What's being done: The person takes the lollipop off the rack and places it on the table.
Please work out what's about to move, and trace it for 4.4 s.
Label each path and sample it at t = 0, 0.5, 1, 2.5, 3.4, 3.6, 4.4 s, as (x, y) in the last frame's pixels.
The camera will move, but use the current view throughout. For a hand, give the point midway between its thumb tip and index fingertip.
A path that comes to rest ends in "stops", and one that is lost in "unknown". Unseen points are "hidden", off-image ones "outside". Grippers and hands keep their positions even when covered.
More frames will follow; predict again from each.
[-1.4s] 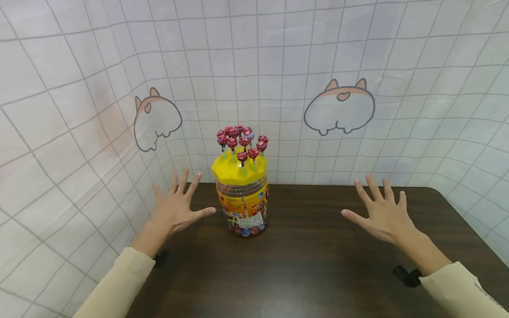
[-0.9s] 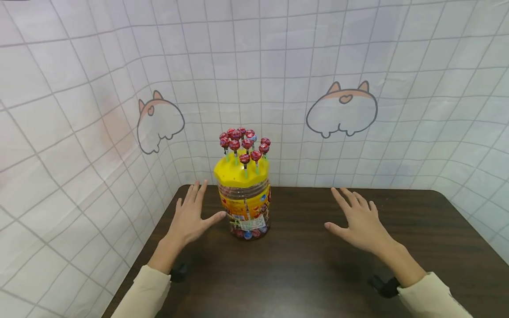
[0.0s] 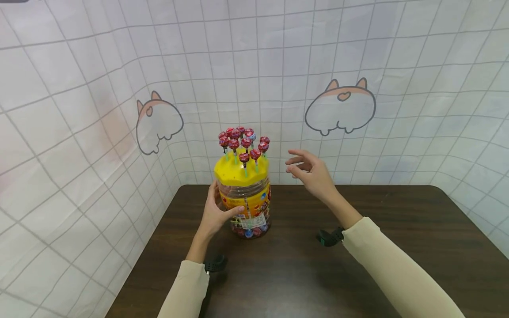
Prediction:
red lollipop with green stick: (265, 140) (265, 140) (265, 140) (265, 140) (265, 140) (266, 137) (284, 147)
right hand: (286, 159) (272, 146) (264, 144) (264, 143) (264, 143) (265, 138) (281, 147)

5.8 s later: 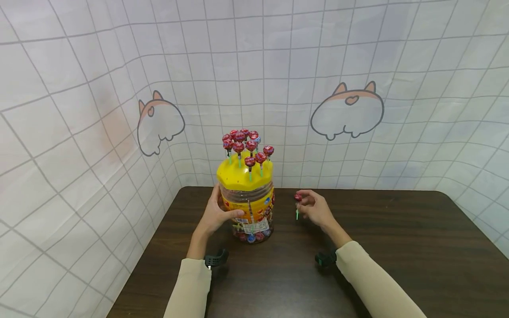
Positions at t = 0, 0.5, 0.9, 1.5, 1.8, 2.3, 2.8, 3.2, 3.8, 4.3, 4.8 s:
right hand: (295, 198) (292, 202) (290, 201) (289, 201) (289, 202) (289, 202) (289, 203) (288, 202) (291, 197) (286, 169) (272, 157)

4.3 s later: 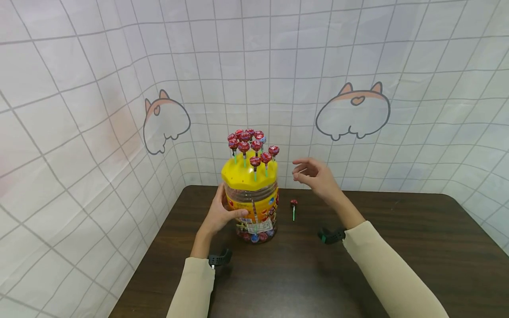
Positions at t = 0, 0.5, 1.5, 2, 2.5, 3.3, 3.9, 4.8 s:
red lollipop with yellow stick: (274, 152) (274, 152) (274, 150) (282, 146) (288, 159) (294, 182) (300, 194) (305, 202)
right hand: (291, 169) (277, 157) (272, 150) (279, 148) (285, 162) (292, 182) (297, 194) (301, 203)

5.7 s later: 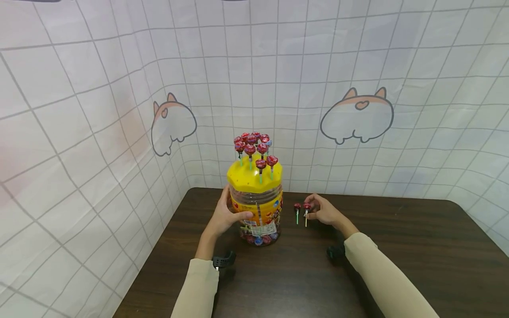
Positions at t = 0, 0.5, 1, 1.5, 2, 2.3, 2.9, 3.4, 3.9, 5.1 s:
red lollipop with green stick: (272, 162) (272, 162) (272, 162) (272, 162) (272, 162) (272, 162) (272, 162) (272, 162) (272, 162) (282, 154)
right hand: (303, 208) (302, 208) (302, 208) (301, 208) (302, 207) (304, 203) (290, 171) (274, 163) (270, 164) (279, 156)

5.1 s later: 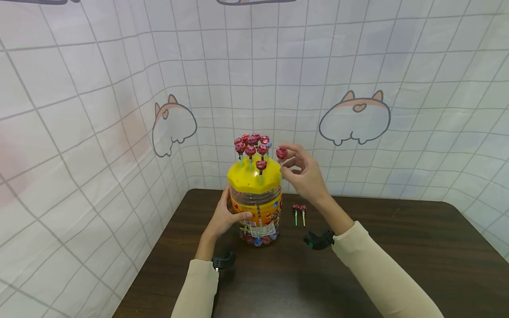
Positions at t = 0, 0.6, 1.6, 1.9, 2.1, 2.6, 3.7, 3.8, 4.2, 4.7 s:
red lollipop with green stick: (282, 155) (293, 163) (307, 186) (309, 191) (310, 194) (310, 203) (312, 208) stops
right hand: (279, 158) (290, 165) (303, 187) (305, 192) (306, 195) (306, 202) (308, 206) stops

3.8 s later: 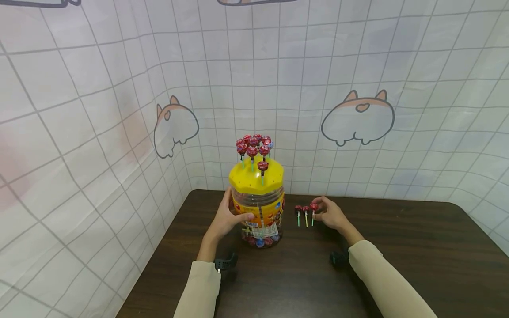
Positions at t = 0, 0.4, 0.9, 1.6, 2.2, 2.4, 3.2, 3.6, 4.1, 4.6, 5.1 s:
red lollipop with green stick: (263, 167) (263, 167) (263, 167) (263, 167) (263, 167) (263, 167) (261, 166) (278, 151) (303, 164) (311, 180) (315, 191)
right hand: (310, 207) (310, 208) (310, 208) (309, 208) (302, 178) (289, 170) (261, 167) (276, 153) (299, 165) (307, 181) (310, 190)

